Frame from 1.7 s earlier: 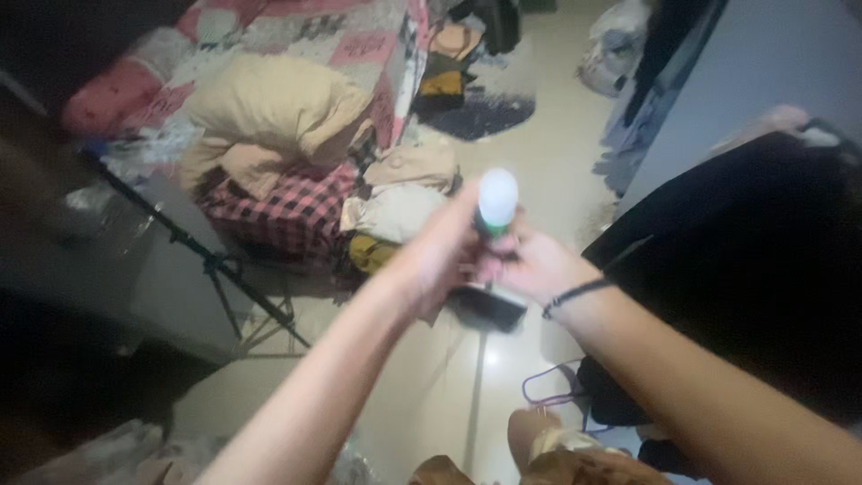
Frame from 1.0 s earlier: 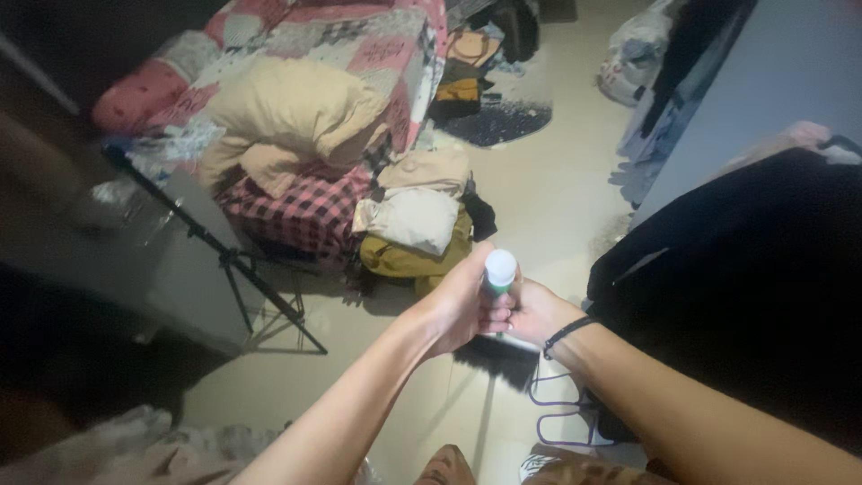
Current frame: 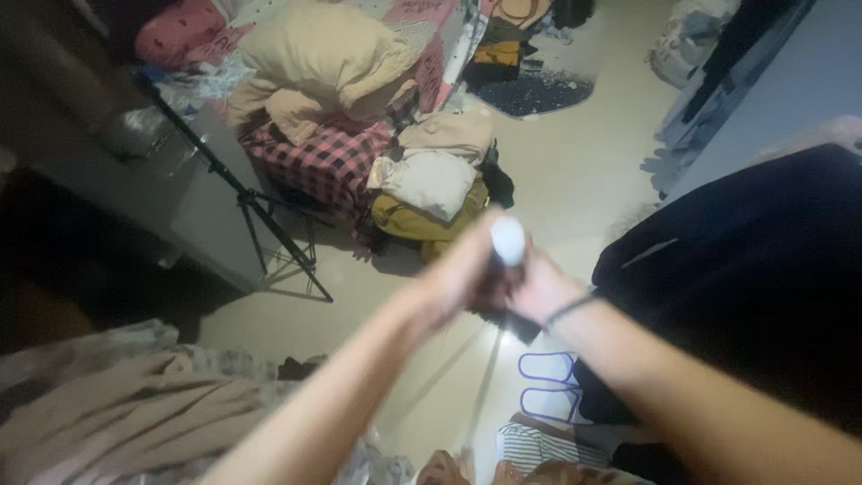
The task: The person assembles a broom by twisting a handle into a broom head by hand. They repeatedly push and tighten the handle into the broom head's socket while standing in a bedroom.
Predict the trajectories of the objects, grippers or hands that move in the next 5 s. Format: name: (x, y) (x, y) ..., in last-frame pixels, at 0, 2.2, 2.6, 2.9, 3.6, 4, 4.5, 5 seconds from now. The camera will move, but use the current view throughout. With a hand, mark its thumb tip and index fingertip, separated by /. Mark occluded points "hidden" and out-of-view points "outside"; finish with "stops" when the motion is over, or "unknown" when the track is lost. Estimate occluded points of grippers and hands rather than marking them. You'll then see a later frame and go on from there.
green-handled broom with black bristles: (506, 273) (441, 154) (419, 147) (403, 173) (349, 187) (321, 212) (358, 159) (351, 171)
left hand: (491, 216)/(519, 247) (482, 113)/(491, 123) (459, 129)/(463, 138) (445, 148)/(448, 159) (414, 164)/(417, 175) (391, 180)/(397, 194) (417, 165)/(428, 174) (420, 154)/(425, 166)
right hand: (518, 234)/(488, 248) (443, 164)/(434, 159) (397, 161)/(389, 167) (361, 182)/(368, 192) (327, 194)/(324, 203) (294, 206)/(306, 224) (351, 164)/(348, 165) (317, 176)/(313, 183)

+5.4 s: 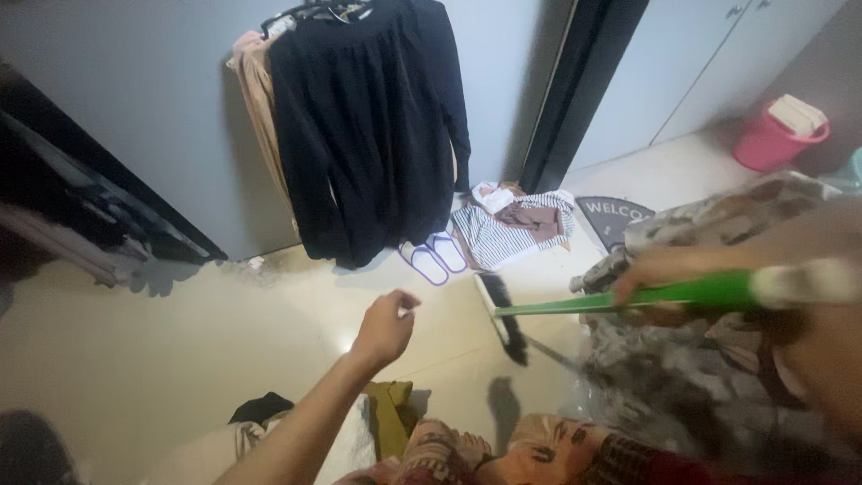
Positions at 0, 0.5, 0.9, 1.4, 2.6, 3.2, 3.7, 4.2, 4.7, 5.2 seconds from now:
green-handled broom with black bristles: (579, 304) (514, 301) (506, 289) (469, 247) (349, 265) (260, 253) (297, 262) (194, 224) (248, 297) (225, 337)
left hand: (410, 313)/(415, 302) (501, 309)/(516, 254) (483, 264)/(514, 229) (519, 214)/(497, 202) (324, 183)/(318, 226) (201, 144)/(213, 189) (279, 211)/(284, 246) (105, 124)/(124, 154) (177, 243)/(176, 270) (164, 289)/(175, 314)
right hand: (611, 303)/(612, 317) (490, 302)/(478, 312) (541, 282)/(520, 278) (490, 278)/(484, 283) (352, 289)/(341, 279) (274, 256)/(271, 248) (321, 289)/(295, 280) (213, 254)/(235, 252) (270, 317)/(281, 307) (246, 353)/(254, 344)

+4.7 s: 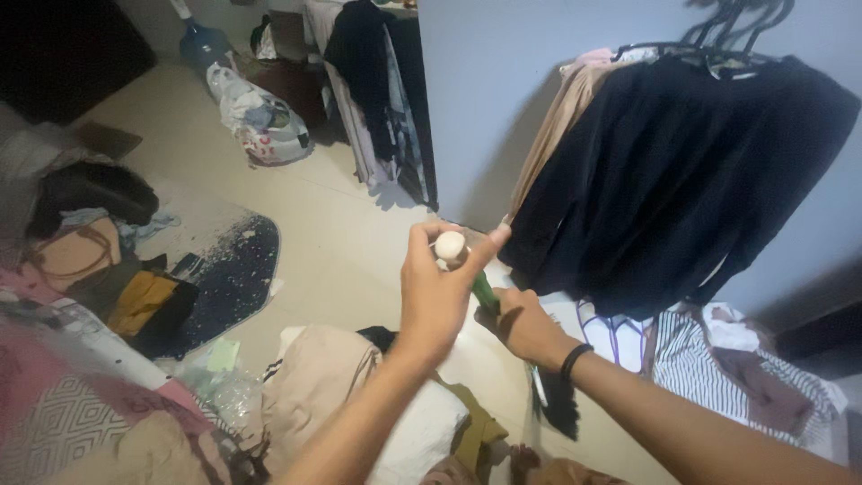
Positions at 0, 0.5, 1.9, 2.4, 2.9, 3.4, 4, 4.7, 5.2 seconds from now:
green-handled broom with black bristles: (486, 296) (450, 316) (532, 284) (520, 212) (498, 179) (466, 200) (449, 120) (451, 204) (408, 159)
left hand: (490, 236)/(468, 251) (460, 268)/(449, 289) (599, 259)/(572, 275) (596, 150)/(572, 169) (541, 95)/(532, 99) (505, 107)/(486, 131) (479, 46)/(463, 84) (495, 160)/(483, 177) (469, 131)/(465, 124)
right hand: (479, 314)/(490, 311) (444, 328)/(451, 324) (500, 312)/(503, 308) (484, 219)/(490, 223) (474, 210)/(480, 216) (447, 218)/(444, 215) (418, 180)/(413, 170) (450, 226)/(434, 225) (416, 193)/(406, 183)

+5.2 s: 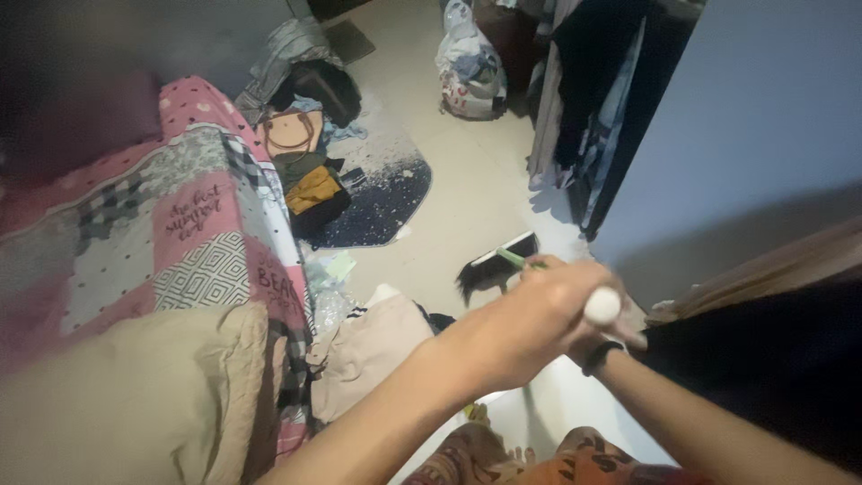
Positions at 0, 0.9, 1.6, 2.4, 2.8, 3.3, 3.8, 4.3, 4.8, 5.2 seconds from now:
green-handled broom with black bristles: (528, 269) (522, 276) (559, 123) (609, 256) (577, 308) (609, 232) (675, 195) (596, 279) (549, 158) (545, 120)
left hand: (612, 323)/(613, 305) (563, 317)/(572, 285) (655, 47)/(634, 104) (861, 281)/(762, 190) (670, 342)/(652, 326) (748, 264)/(721, 226) (778, 182)/(719, 99) (672, 287)/(644, 272) (588, 120)/(576, 113) (538, 60)/(559, 80)
right hand: (528, 293)/(525, 270) (517, 312)/(512, 291) (581, 122)/(562, 121) (622, 247)/(610, 237) (580, 311)/(557, 299) (668, 244)/(599, 230) (605, 239)/(596, 205) (590, 314)/(572, 297) (537, 178)/(529, 158) (534, 135)/(521, 113)

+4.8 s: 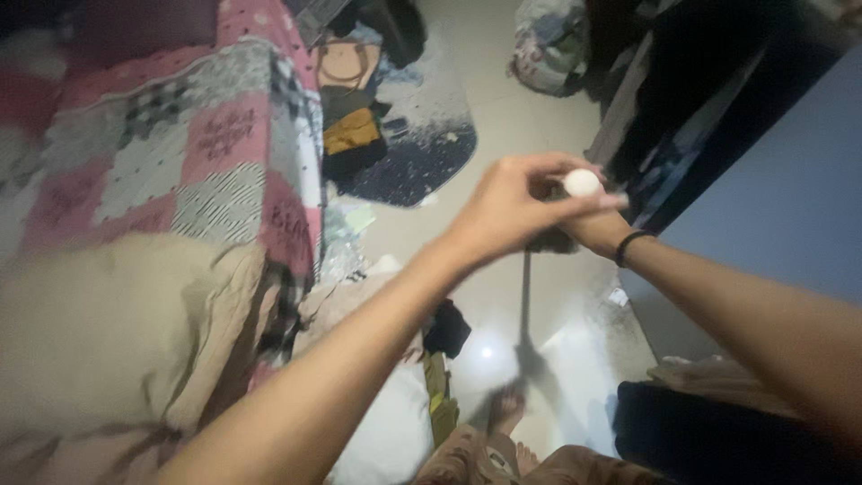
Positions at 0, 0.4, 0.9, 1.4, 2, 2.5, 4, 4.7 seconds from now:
green-handled broom with black bristles: (560, 205) (565, 162) (599, 200) (574, 139) (541, 118) (535, 113) (339, 5) (384, 49)
left hand: (596, 202)/(592, 179) (551, 107)/(582, 132) (642, 104)/(632, 183) (663, 111)/(639, 121) (579, 7)/(576, 57) (582, 76)/(584, 82) outside outside
right hand: (553, 210)/(552, 185) (545, 177)/(539, 145) (566, 222)/(562, 210) (568, 176)/(553, 168) (521, 139)/(505, 107) (542, 139)/(529, 131) (348, 51)/(349, 52) (383, 73)/(385, 74)

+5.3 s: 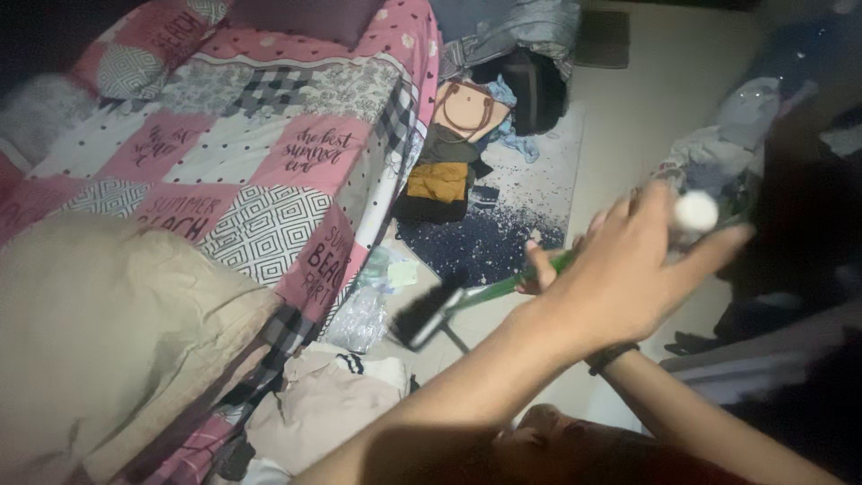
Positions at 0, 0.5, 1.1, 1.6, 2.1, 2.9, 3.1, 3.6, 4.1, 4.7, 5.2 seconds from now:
green-handled broom with black bristles: (519, 283) (532, 313) (679, 271) (767, 155) (677, 206) (640, 138) (617, 133) (621, 110) (623, 37) (567, 74) outside
left hand: (734, 240)/(675, 234) (674, 327)/(642, 306) (809, 307)/(775, 209) outside/(827, 34) (721, 198)/(729, 123) (657, 102)/(666, 69) (619, 85)/(641, 65) (636, 58)/(643, 69) outside (580, 1)/(583, 14) outside
right hand: (534, 253)/(551, 245) (543, 309)/(541, 303) (747, 248)/(696, 233) (763, 152)/(713, 147) (649, 246)/(647, 227) (622, 164)/(629, 162) (603, 167)/(612, 172) (609, 139)/(614, 147) (611, 60)/(615, 78) (564, 115)/(564, 125) (632, 8)/outside

